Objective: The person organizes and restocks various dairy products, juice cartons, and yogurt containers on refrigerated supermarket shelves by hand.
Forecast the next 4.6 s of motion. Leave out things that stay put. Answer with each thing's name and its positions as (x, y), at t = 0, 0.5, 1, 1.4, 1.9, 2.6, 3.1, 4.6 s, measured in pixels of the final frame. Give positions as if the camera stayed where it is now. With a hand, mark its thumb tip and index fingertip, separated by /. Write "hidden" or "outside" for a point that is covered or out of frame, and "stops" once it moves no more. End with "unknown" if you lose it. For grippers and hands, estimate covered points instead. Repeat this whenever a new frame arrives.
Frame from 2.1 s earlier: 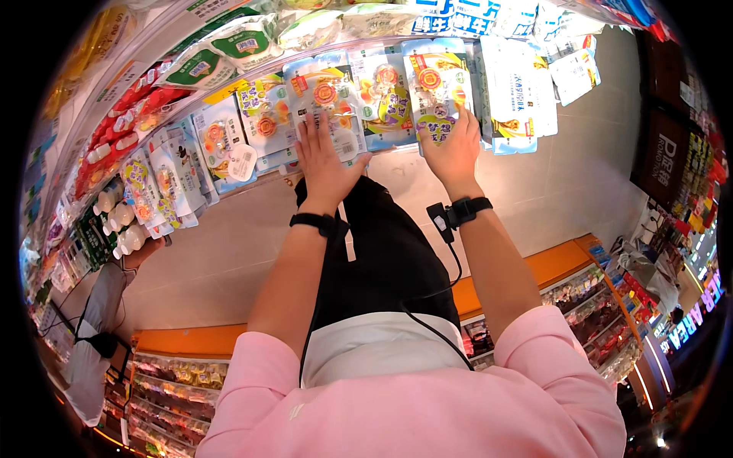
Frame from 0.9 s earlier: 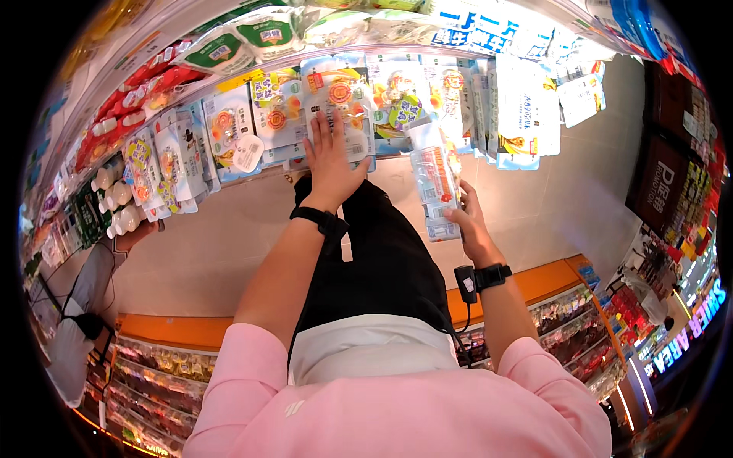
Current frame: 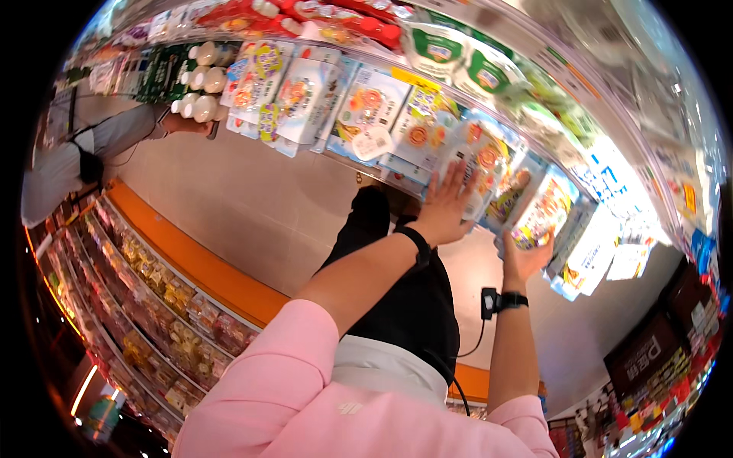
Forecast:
peach yogurt pack with green and purple sticker: (543, 211) (477, 229) (342, 108) (336, 112) (334, 105) (343, 97) stops
blue and white plain yogurt pack: (584, 250) (584, 250) (584, 250) (584, 250) (584, 250) (584, 250) (584, 250) (527, 232)
left hand: (467, 217)/(469, 165) (450, 227)/(451, 176) (322, 121)/(315, 99) (305, 147)/(302, 130) (320, 153)/(325, 148) (379, 185)/(381, 181) (492, 290)/(497, 271) (546, 257)/(531, 247)
right hand: (502, 225)/(550, 221) (457, 286)/(509, 253) (313, 146)/(354, 107) (330, 134)/(360, 120) (337, 115)/(362, 93) (382, 178)/(384, 175) (517, 285)/(521, 277) (577, 256)/(578, 243)

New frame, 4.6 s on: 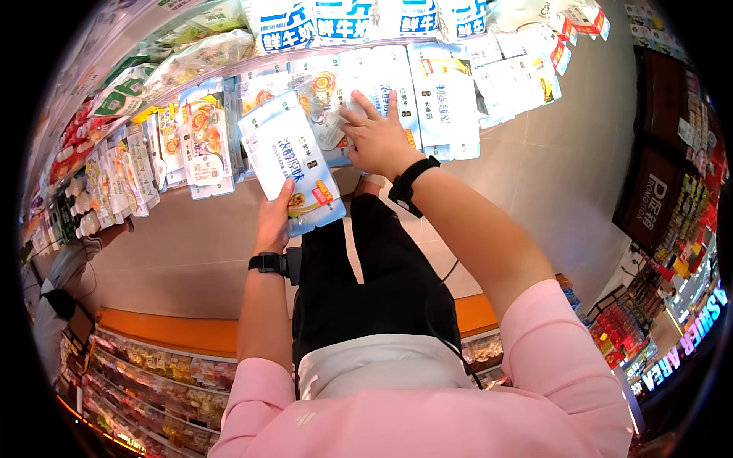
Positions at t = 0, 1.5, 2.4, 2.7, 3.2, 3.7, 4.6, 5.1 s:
blue and white plain yogurt pack: (291, 164) (261, 240) (274, 234) (300, 203) (304, 191) (284, 242) (306, 257) (327, 209)
peach yogurt pack with round white label: (325, 101) (325, 101) (297, 87) (309, 87) (322, 84) (331, 133) (331, 200) (403, 229)
left hand: (288, 180)/(290, 178) (250, 254)/(250, 243) (274, 250)/(272, 240) (284, 242)/(287, 237) (287, 239)/(287, 237) (282, 249)/(274, 242) (301, 275)/(290, 261) (317, 237)/(306, 223)
right hand: (353, 144)/(344, 128) (307, 167)/(316, 168) (279, 130)/(275, 133) (271, 135)/(299, 114) (329, 113)/(342, 126) (340, 160)/(339, 158) (342, 233)/(347, 216) (435, 291)/(441, 256)

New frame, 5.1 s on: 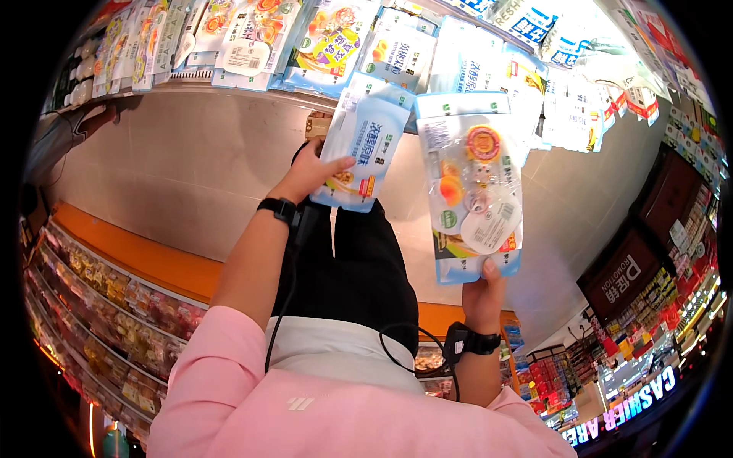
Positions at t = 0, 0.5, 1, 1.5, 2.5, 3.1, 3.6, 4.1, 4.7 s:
blue and white plain yogurt pack: (363, 143) (376, 129) (338, 166) (312, 157) (427, 75) (523, 77) (514, 68) (516, 75) (505, 84)
peach yogurt pack with round white label: (472, 187) (483, 194) (441, 124) (407, 59) outside hidden hidden hidden hidden
left hand: (351, 164)/(337, 147) (373, 141)/(360, 132) (331, 175)/(327, 167) (303, 166)/(300, 155) (404, 96)/(389, 80) (544, 90)/(517, 77) (536, 77)/(500, 51) (534, 81)/(497, 67) (525, 93)/(485, 85)
right hand: (487, 263)/(491, 231) (497, 259)/(499, 230) (459, 187)/(464, 168) (405, 99)/(401, 93) (517, 110)/(527, 101) (561, 136)/(562, 119) (556, 135)/(572, 112) (594, 119)/(578, 124) (614, 122)/(599, 128)

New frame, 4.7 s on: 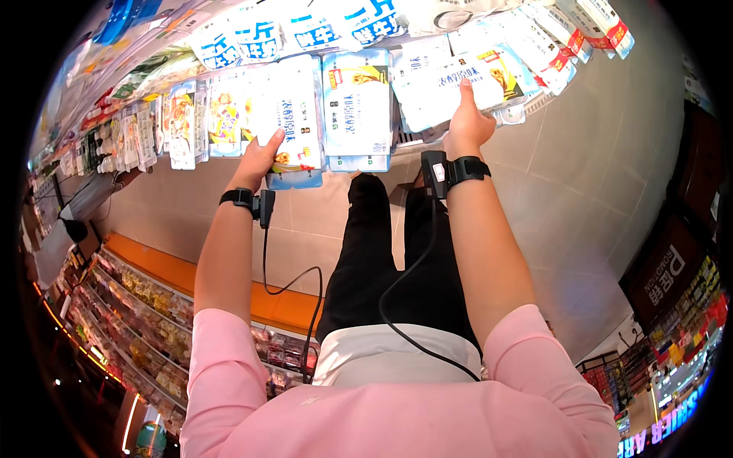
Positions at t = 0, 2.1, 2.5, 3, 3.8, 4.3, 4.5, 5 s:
blue and white plain yogurt pack: (291, 123) (278, 110) stops
white plain yogurt multipack: (464, 85) (498, 69) (484, 73) (493, 77) (486, 75) (482, 70) stops
white plain yogurt multipack: (421, 60) (421, 60) (434, 80) (452, 92) (442, 87) (448, 74) (460, 76) (464, 79)
left hand: (280, 131)/(277, 132) (439, 160)/(436, 138) (427, 122)/(412, 126) (456, 131)/(438, 130) (434, 110)/(435, 115) (438, 93)/(450, 108) (452, 89)/(459, 102) (475, 107)/(463, 113)
right hand: (463, 79)/(468, 96) (477, 118)/(475, 113) (514, 104)/(518, 101) (526, 104)/(526, 102) (527, 94)/(524, 96) (531, 89)/(529, 84) stops

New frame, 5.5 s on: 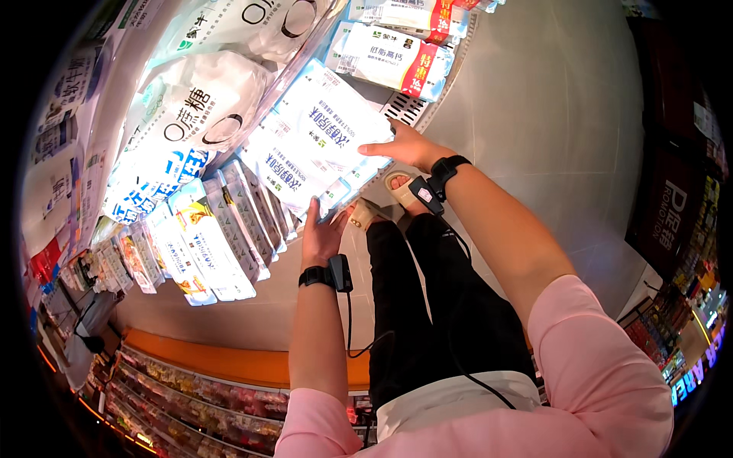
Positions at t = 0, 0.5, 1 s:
left hand: (321, 193)/(333, 193) (306, 194)/(320, 190) (311, 193)/(324, 191)
right hand: (371, 146)/(384, 123) (346, 138)/(355, 116) (354, 128)/(369, 113)

